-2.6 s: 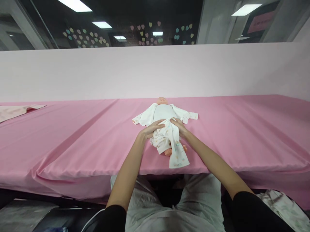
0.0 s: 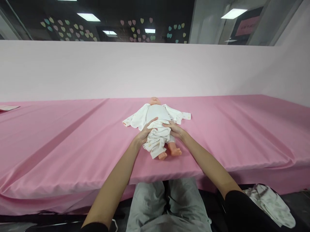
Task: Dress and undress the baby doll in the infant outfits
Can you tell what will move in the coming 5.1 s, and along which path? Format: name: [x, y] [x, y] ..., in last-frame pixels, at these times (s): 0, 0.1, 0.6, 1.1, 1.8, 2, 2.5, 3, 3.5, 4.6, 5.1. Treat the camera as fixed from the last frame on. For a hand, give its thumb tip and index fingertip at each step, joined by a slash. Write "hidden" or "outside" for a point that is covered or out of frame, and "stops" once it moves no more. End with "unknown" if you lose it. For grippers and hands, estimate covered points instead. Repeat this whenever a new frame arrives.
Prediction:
left hand: [158, 129]/[157, 117] [158, 129]/[157, 118] [160, 125]/[162, 122] [160, 131]/[161, 119] [160, 126]/[162, 121] [159, 131]/[162, 120] [159, 134]/[165, 123] [159, 131]/[161, 118] [159, 134]/[161, 118] [155, 130]/[157, 118] [155, 129]/[157, 122]
right hand: [162, 126]/[160, 123] [162, 126]/[159, 123] [163, 123]/[159, 119] [163, 123]/[159, 118] [165, 131]/[158, 122] [166, 132]/[159, 121] [167, 127]/[161, 121] [166, 130]/[162, 120] [166, 130]/[162, 121] [171, 128]/[165, 128] [169, 136]/[163, 128]

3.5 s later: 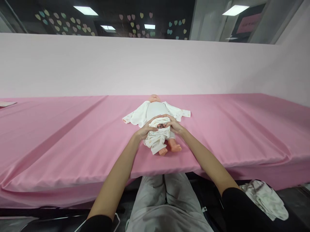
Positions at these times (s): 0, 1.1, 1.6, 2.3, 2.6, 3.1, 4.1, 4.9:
white printed baby pants: [158, 135] [157, 134] [157, 134] [160, 137] [168, 138] [165, 136] [169, 133] [169, 128]
left hand: [159, 130]/[161, 115] [155, 126]/[157, 115] [155, 126]/[157, 119] [160, 134]/[166, 124] [167, 139]/[171, 132] [162, 128]/[164, 121] [172, 133]/[173, 124] [173, 135]/[172, 127]
right hand: [165, 127]/[162, 118] [171, 126]/[164, 125] [168, 133]/[163, 125] [170, 118]/[172, 111] [167, 121]/[168, 114] [168, 123]/[164, 119] [167, 125]/[168, 116] [176, 113]/[176, 117]

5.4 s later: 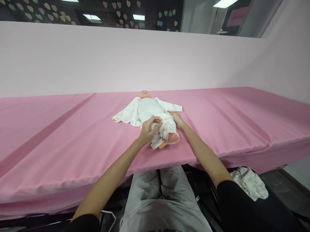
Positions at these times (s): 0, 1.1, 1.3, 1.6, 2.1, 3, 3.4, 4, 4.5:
white printed baby pants: [164, 129] [161, 133] [161, 133] [161, 134] [161, 134] [160, 132] stops
left hand: [160, 125]/[162, 121] [155, 121]/[153, 123] [157, 124]/[157, 123] [157, 126]/[153, 130] [159, 125]/[159, 124] [153, 122]/[149, 125] [154, 124]/[151, 125] [143, 132]/[138, 132] [146, 124]/[140, 125]

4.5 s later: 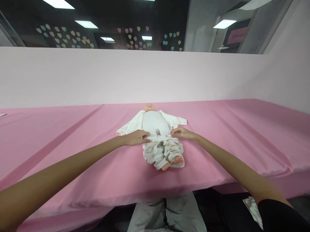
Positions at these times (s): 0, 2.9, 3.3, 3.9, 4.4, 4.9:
baby doll: [155, 125] [155, 116] [155, 115] [154, 115] [154, 119] [154, 119]
white printed baby pants: [163, 150] [151, 149] [151, 148] [156, 144] [160, 151] [160, 152]
left hand: [151, 141]/[145, 142] [143, 118]/[152, 121] unknown
right hand: [172, 137]/[173, 138] [164, 122]/[161, 125] [165, 122]/[170, 126] [164, 117]/[165, 122] [165, 118]/[167, 124] [164, 120]/[163, 125]

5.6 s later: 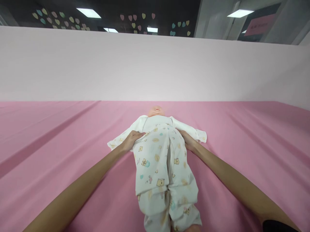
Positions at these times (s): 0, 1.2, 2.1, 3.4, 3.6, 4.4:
baby doll: [159, 126] [160, 132] stops
white printed baby shirt: [138, 126] [138, 126] [139, 132] [136, 157] [162, 149] [157, 135]
left hand: [146, 133]/[139, 144] [145, 137]/[142, 138] [142, 125]/[136, 125] [135, 131]/[135, 131] [171, 156]/[169, 158] [150, 110]/[152, 106]
right hand: [173, 131]/[171, 133] [178, 134]/[178, 135] [178, 119]/[180, 122] [199, 166]/[198, 171] [194, 144]/[192, 148] [174, 113]/[173, 117]

